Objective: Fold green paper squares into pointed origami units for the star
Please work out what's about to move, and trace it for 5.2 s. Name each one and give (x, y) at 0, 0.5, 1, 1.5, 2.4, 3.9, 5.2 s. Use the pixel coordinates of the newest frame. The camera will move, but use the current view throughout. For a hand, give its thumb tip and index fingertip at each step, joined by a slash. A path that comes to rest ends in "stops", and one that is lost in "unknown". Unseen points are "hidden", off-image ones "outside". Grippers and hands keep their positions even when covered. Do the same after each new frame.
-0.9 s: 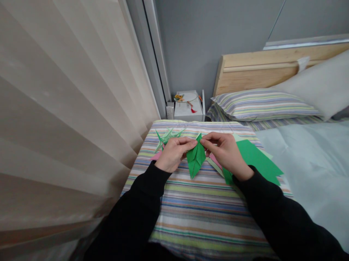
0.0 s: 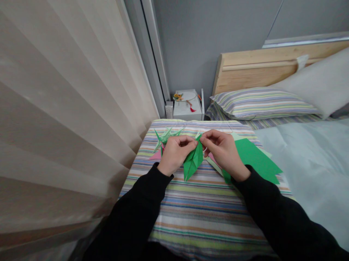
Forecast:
right hand: (199, 139)/(200, 142) (200, 142)/(202, 144) (196, 138)/(201, 142) (197, 139)/(202, 144) (203, 133)/(203, 143) (201, 134)/(204, 144) (195, 140)/(198, 144)

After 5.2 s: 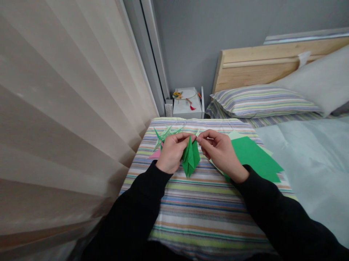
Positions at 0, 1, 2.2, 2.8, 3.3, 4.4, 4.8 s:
folded green origami unit: (190, 156) (196, 154) (196, 157) (194, 153) (195, 152) (196, 156) (198, 155)
left hand: (201, 136)/(196, 140) (203, 137)/(198, 145) (202, 138)/(199, 145) (200, 137)/(200, 145) (204, 140)/(203, 144) (205, 142)/(204, 147) (203, 143)/(204, 147)

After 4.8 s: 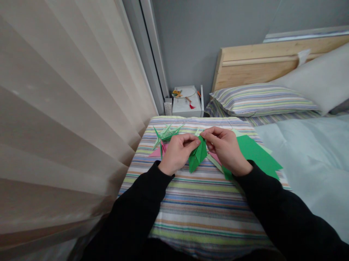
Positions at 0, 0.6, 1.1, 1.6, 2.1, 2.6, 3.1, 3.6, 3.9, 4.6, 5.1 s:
folded green origami unit: (198, 154) (199, 152) (198, 150) (199, 142) (192, 127) (193, 129) (199, 132) (201, 136) (199, 134) (205, 142) (200, 133)
left hand: (202, 141)/(203, 145) (204, 142)/(202, 139) (202, 138)/(200, 138) (207, 145)/(198, 134) (199, 132)/(194, 127) (200, 135)/(195, 135) (204, 139)/(197, 143) (205, 143)/(202, 142) (205, 142)/(201, 141) (210, 149)/(203, 149) (200, 136)/(193, 145)
right hand: (200, 133)/(203, 138) (204, 130)/(207, 135) (200, 133)/(204, 136) (205, 129)/(210, 136) (208, 129)/(209, 133) (200, 132)/(204, 137) (199, 136)/(201, 140) (207, 126)/(209, 143) (199, 134)/(204, 141) (199, 136)/(202, 142) (198, 133)/(199, 138)

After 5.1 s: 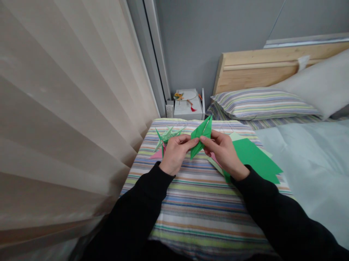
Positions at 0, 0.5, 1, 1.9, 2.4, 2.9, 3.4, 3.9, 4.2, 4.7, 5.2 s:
folded green origami unit: (201, 136) (204, 135) (199, 135) (194, 140) (199, 151) (202, 150) (200, 151) (200, 153) (204, 157) stops
left hand: (202, 138)/(194, 147) (199, 133)/(198, 140) (195, 137)/(194, 133) (195, 140)/(195, 139) (202, 150)/(196, 146) (196, 148)/(203, 146) (201, 146)/(200, 145) (202, 146)/(197, 147) (209, 148)/(207, 157) (207, 146)/(211, 152) (211, 148)/(211, 156)
right hand: (200, 136)/(201, 141) (207, 128)/(212, 143) (211, 142)/(198, 141) (197, 140)/(200, 136) (200, 148)/(206, 146) (205, 145)/(207, 145) (204, 147)/(205, 149) (205, 145)/(208, 139) (202, 145)/(208, 134) (203, 138)/(207, 137) (203, 137)/(207, 138)

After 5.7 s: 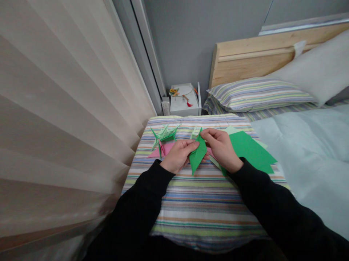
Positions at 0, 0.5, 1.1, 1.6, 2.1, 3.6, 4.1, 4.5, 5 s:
folded green origami unit: (198, 152) (198, 152) (199, 153) (198, 154) (195, 152) (196, 151) (198, 148) (199, 147) (195, 146)
left hand: (205, 142)/(205, 150) (206, 143)/(206, 148) (206, 144)/(205, 151) (206, 146)/(206, 150) (203, 139)/(204, 146) (204, 139)/(204, 144) (205, 142)/(205, 144) (204, 140)/(206, 147) (200, 137)/(199, 143)
right hand: (198, 132)/(202, 140) (196, 136)/(201, 141) (196, 135)/(201, 141) (202, 128)/(203, 136) (199, 133)/(201, 139) (198, 133)/(200, 138) (197, 134)/(204, 140) (199, 132)/(203, 138) (194, 139)/(197, 140)

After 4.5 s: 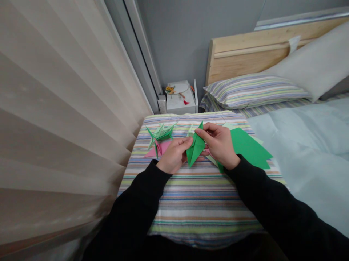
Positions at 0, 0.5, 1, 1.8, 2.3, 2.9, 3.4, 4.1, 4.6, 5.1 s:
left hand: (200, 138)/(202, 145) (196, 135)/(196, 141) (191, 137)/(196, 138) (195, 137)/(196, 143) (200, 139)/(202, 141) (207, 142)/(207, 147) (201, 138)/(198, 147) (200, 141)/(196, 145) (196, 139)/(194, 143) (192, 139)/(189, 139)
right hand: (195, 130)/(199, 136) (190, 137)/(193, 138) (192, 136)/(193, 136) (189, 136)/(191, 137) (193, 132)/(196, 136) (197, 128)/(201, 134) (193, 132)/(197, 136) (192, 134)/(195, 136) (203, 122)/(204, 127) (195, 135)/(197, 139)

